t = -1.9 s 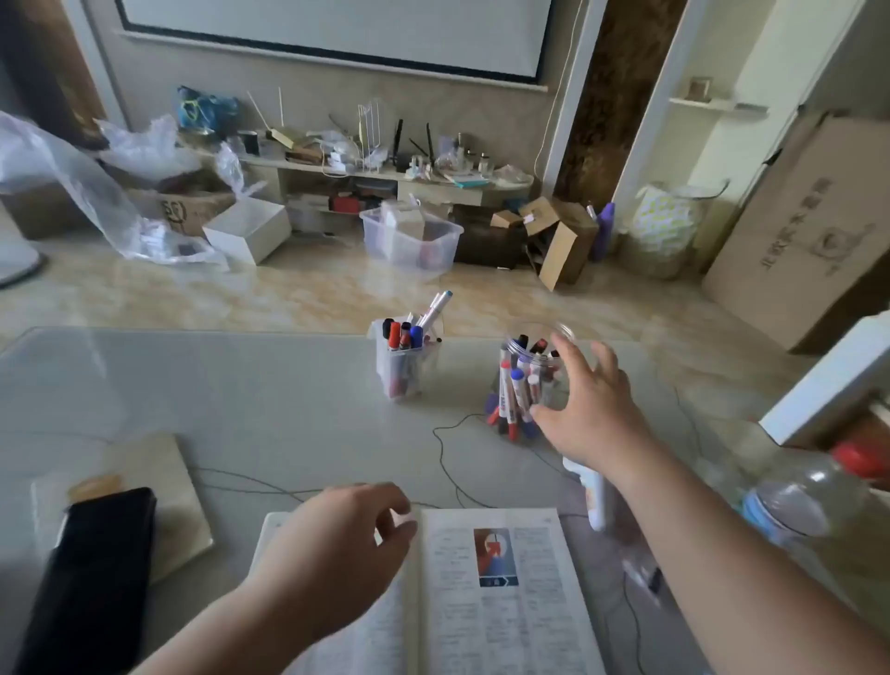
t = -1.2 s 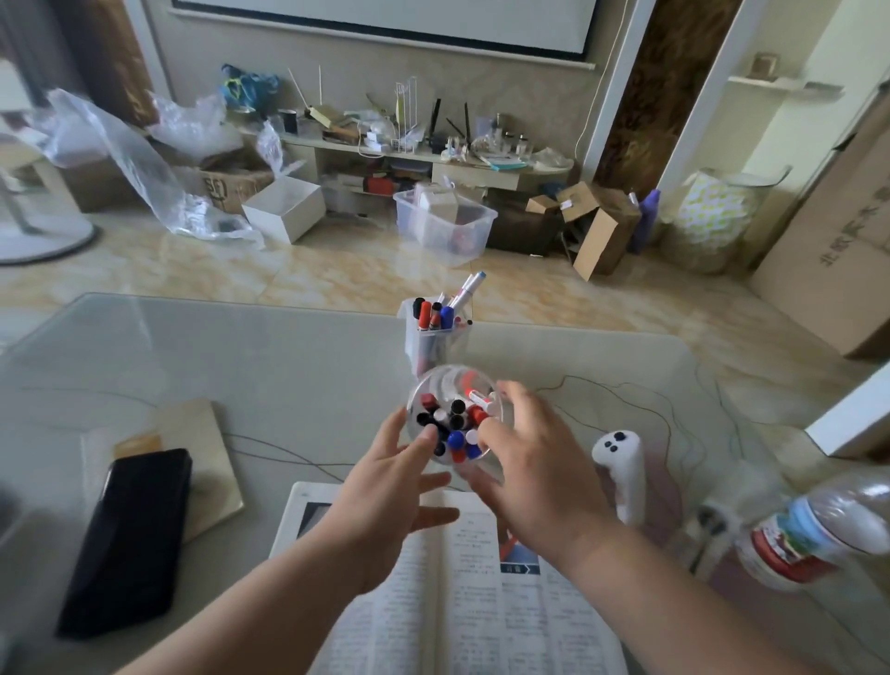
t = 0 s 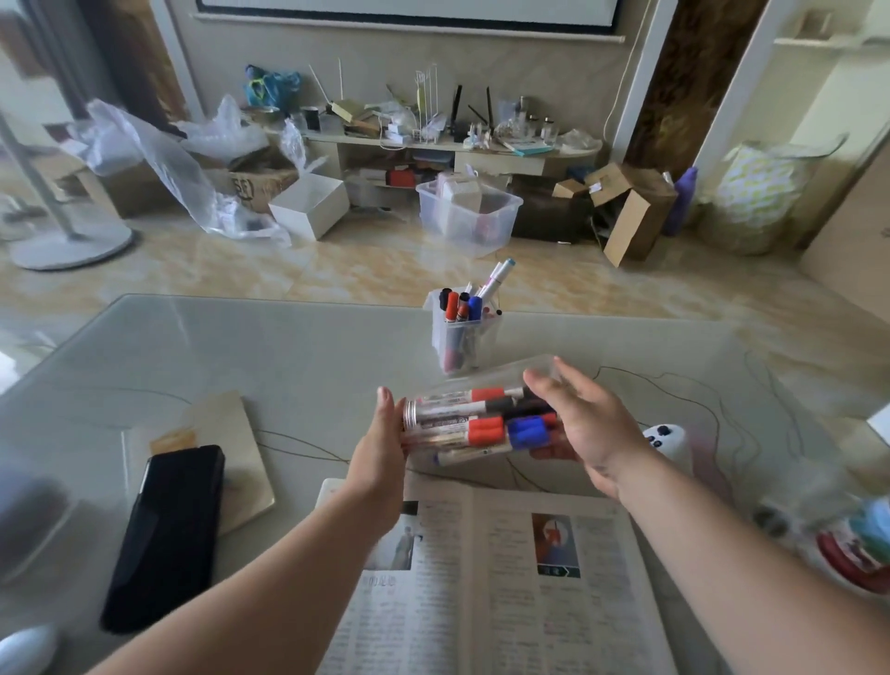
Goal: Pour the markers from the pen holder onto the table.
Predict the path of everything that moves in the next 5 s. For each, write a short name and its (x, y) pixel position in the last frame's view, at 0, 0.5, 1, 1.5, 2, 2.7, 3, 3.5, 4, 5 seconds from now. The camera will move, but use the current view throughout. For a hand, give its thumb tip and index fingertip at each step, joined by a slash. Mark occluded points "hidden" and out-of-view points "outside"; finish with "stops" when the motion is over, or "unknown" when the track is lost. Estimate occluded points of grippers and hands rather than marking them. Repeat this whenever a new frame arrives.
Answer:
clear cylindrical plastic jar: (480, 412) (506, 389) (559, 378) (588, 382) (607, 376) (655, 375) (677, 358) (555, 350) (544, 380) (606, 331)
bunch of red, blue and black markers: (480, 423) (494, 408) (503, 418) (493, 431) (489, 434) (503, 437) (507, 437) (513, 449) (513, 449) (483, 434)
left hand: (389, 384)/(434, 410) (411, 376)/(438, 400) (435, 402)/(438, 403) (444, 418)/(420, 405) (435, 417)/(416, 409) (440, 421)/(427, 406) (442, 421)/(427, 406) (514, 389)/(511, 385) (557, 403)/(518, 341) (435, 392)/(409, 372)
right hand: (526, 373)/(548, 356) (524, 371)/(558, 323) (566, 339)/(598, 306) (589, 343)/(620, 302) (595, 332)/(635, 289) (638, 321)/(689, 291) (671, 307)/(726, 281) (616, 324)/(605, 336) (519, 428)/(549, 334) (551, 362)/(582, 347)

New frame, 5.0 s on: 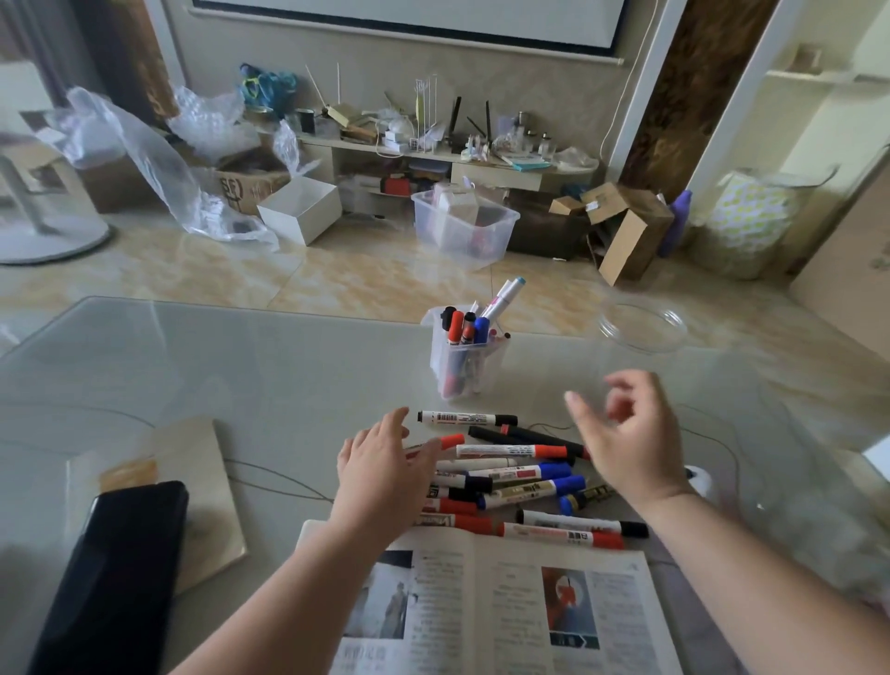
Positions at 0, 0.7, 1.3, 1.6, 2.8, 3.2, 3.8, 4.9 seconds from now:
clear pen box with hinged lid: (467, 362) (450, 357) (433, 361) (434, 405) (499, 448) (499, 426) (439, 408) (422, 346)
bunch of red, blue and black markers: (489, 476) (456, 477) (474, 495) stops
bunch of assorted markers and thin pens: (470, 333) (467, 327) (472, 357) (488, 402) (509, 465) (508, 445) (540, 440) (521, 472)
left hand: (436, 426)/(406, 399) (420, 426)/(408, 412) (436, 401)/(371, 352) (438, 429)/(438, 374) (504, 459)/(474, 392) (496, 441)/(464, 373) (437, 411)/(414, 370) (426, 400)/(413, 346)
right hand: (568, 396)/(602, 380) (447, 366)/(447, 335) (478, 378)/(484, 379) (578, 395)/(569, 433) unknown

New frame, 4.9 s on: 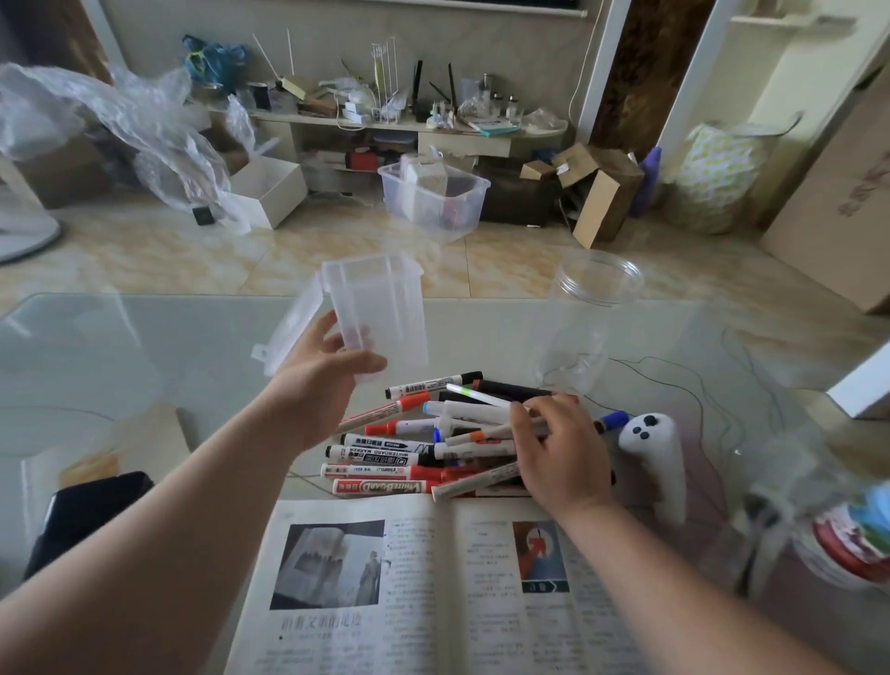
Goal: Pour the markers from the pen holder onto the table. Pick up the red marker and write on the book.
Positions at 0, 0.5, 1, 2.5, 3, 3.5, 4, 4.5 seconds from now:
clear pen box with hinged lid: (377, 313) (452, 319) (452, 328) stops
red marker with white barrel: hidden hidden hidden (498, 543) (517, 538) (557, 602) (556, 582) (565, 617)
thin white and orange marker: (487, 434) (491, 445) (489, 449) (495, 519) stops
left hand: (386, 368)/(372, 316) (455, 368)/(434, 338) (422, 367)/(414, 363) outside/(488, 603) outside/(454, 570) outside (524, 627)/(528, 673) (568, 671)/(538, 657)
right hand: (521, 401)/(518, 421) (522, 409)/(523, 419) (521, 417)/(531, 404) (577, 564)/(551, 542) (559, 579)/(563, 571) (521, 600)/(507, 628) (507, 592)/(517, 634) (524, 603)/(550, 639)

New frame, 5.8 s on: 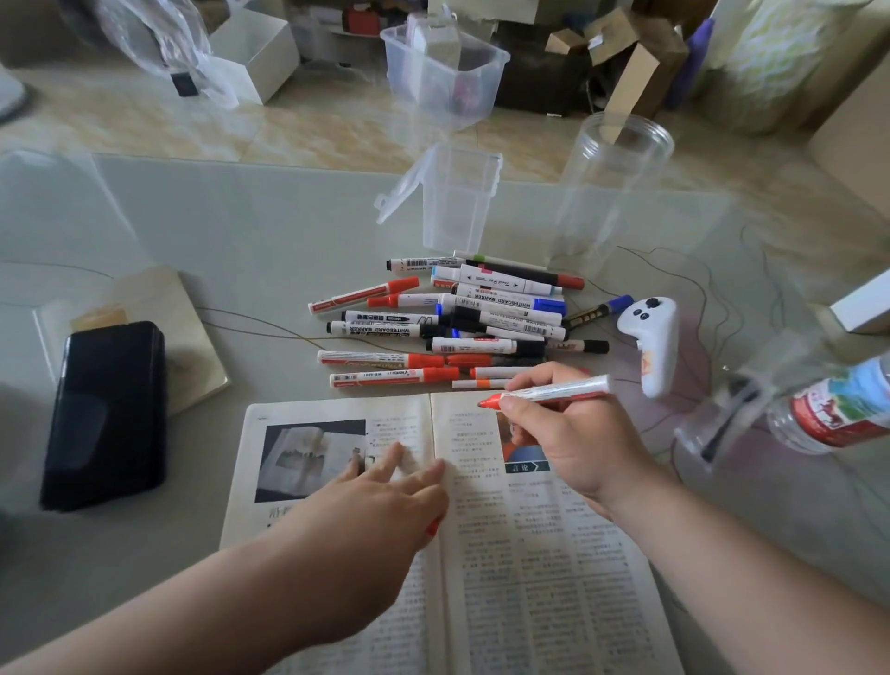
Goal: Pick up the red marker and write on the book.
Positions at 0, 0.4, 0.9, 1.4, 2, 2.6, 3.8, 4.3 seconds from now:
red marker with white barrel: (547, 392) (520, 393) (513, 402) (519, 403) (527, 401) (525, 401) (527, 410) (520, 415)
left hand: (413, 513)/(448, 497) (418, 500)/(459, 475) (417, 512)/(461, 475) (414, 522)/(461, 501) (418, 526)/(463, 506) (422, 524)/(463, 506) (424, 524)/(458, 512) (423, 528)/(460, 515)
right hand: (505, 399)/(508, 398) (476, 403)/(484, 406) (476, 411)/(478, 416) (476, 412)/(487, 417) (485, 408)/(500, 418) (483, 410)/(493, 417) (484, 421)/(501, 430) (479, 429)/(492, 440)

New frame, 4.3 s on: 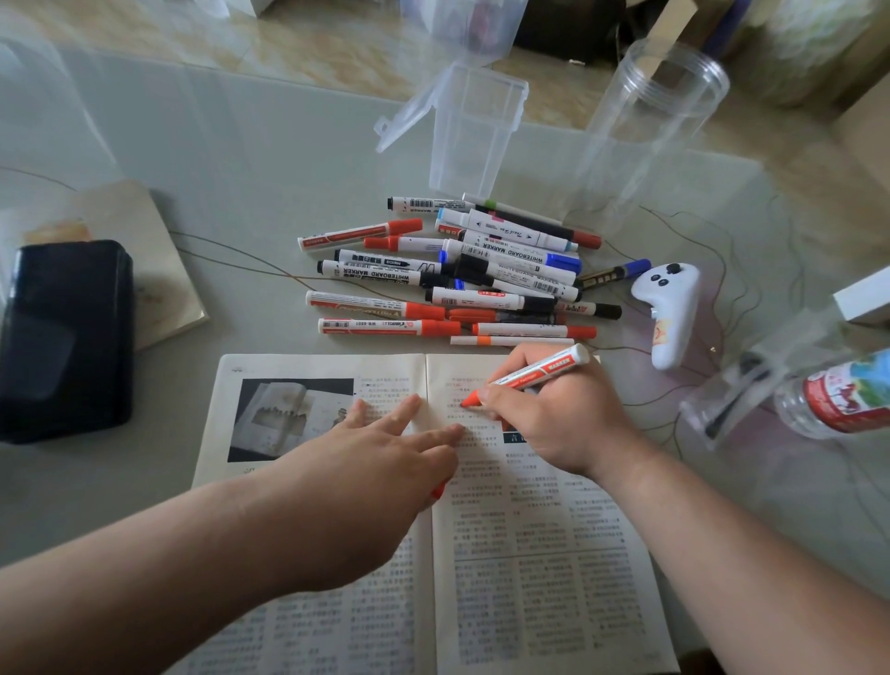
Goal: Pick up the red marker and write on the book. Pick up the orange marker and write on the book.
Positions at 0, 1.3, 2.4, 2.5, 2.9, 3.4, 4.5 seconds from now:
red marker with white barrel: (526, 376) (574, 337) (481, 357) (479, 357) (475, 359) (588, 388) outside
left hand: (412, 486)/(452, 475) (461, 407)/(459, 384) (393, 280)/(380, 357) (396, 273)/(375, 356) (404, 292)/(385, 362) (508, 348)/(452, 403) unknown
right hand: (479, 387)/(493, 400) (518, 355)/(524, 362) (535, 366)/(517, 356) (522, 350)/(525, 387) (526, 339)/(514, 384) (592, 353)/(601, 383) outside

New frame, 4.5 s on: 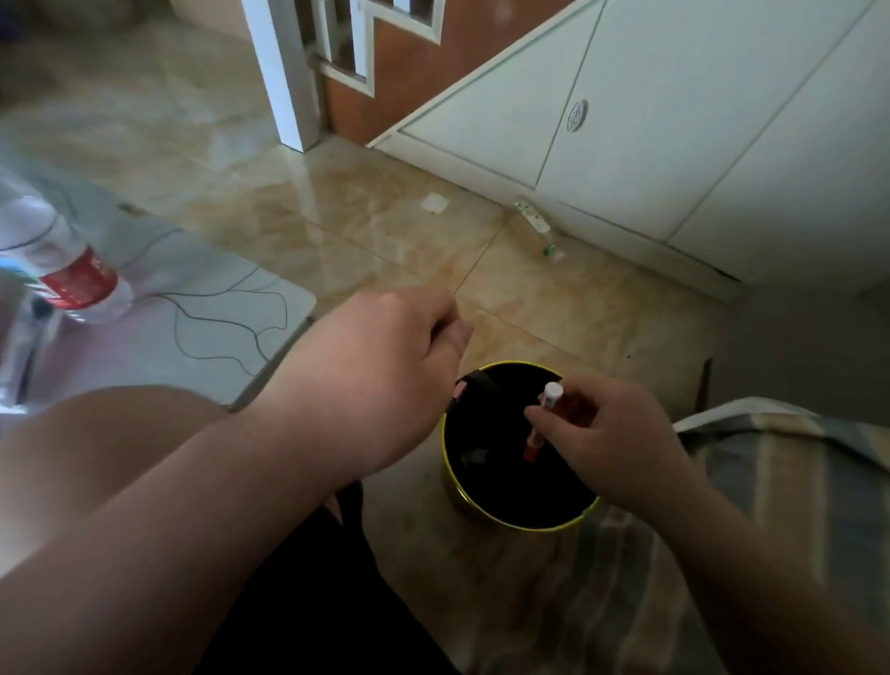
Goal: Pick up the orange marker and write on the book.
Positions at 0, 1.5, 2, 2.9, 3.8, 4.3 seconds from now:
right hand: (528, 412)/(547, 420) outside outside outside outside outside

